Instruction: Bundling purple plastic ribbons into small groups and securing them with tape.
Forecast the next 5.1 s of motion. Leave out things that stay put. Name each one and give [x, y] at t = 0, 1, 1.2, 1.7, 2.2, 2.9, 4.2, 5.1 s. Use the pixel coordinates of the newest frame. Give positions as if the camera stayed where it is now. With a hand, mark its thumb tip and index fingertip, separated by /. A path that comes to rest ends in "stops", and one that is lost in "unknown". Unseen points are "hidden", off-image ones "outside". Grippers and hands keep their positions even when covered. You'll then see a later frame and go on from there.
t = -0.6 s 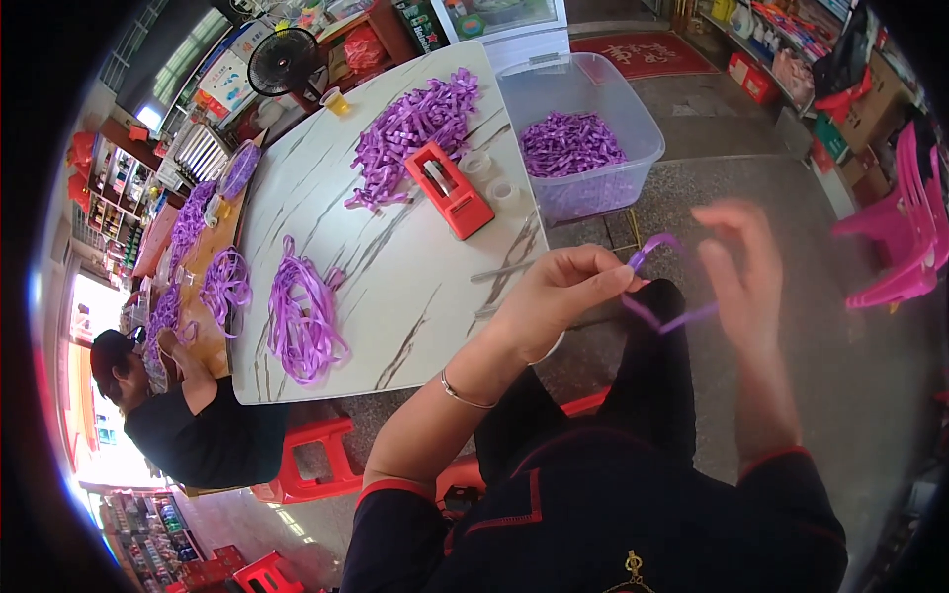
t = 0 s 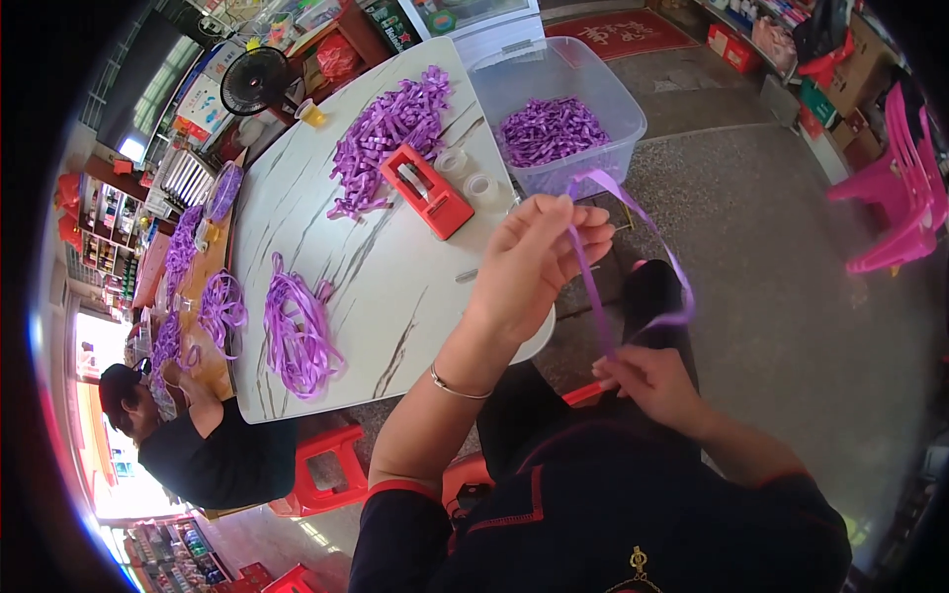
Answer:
purple plastic ribbon: [623, 208] [615, 309] [591, 334] [599, 330] [591, 233] [569, 266] [596, 339] [615, 341]
left hand: [562, 205]/[576, 214] [539, 318]/[535, 331] [577, 327]/[573, 339] [579, 322]/[579, 329] [543, 234]/[545, 226] [561, 241]/[552, 237] stops
right hand: [613, 365]/[603, 364] [691, 317]/[688, 292] [634, 307]/[632, 289] [602, 319]/[605, 335] [591, 244]/[583, 254] [576, 270]/[570, 278] [627, 454]/[621, 453] [654, 458]/[645, 450]

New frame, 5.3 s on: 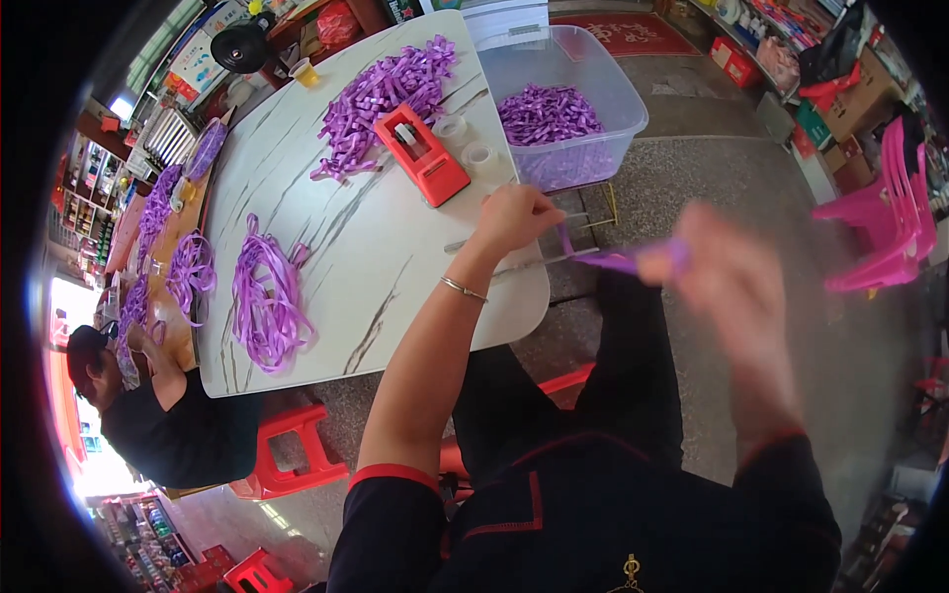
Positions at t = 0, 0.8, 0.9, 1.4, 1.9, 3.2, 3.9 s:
purple plastic ribbon: [605, 259] [578, 257] [567, 262] [585, 297] [564, 219] [567, 245] [578, 230]
left hand: [558, 218]/[548, 214] [562, 218]/[555, 215] [557, 224]/[550, 221] [566, 239]/[553, 225] [553, 239]/[541, 214] [563, 232]/[551, 212] [590, 276]/[590, 259]
right hand: [677, 271]/[652, 265] [558, 223]/[550, 230] [569, 274]/[560, 279] [615, 363]/[599, 359] [561, 160]/[544, 173] [572, 265]/[567, 270] [594, 252]/[593, 253]

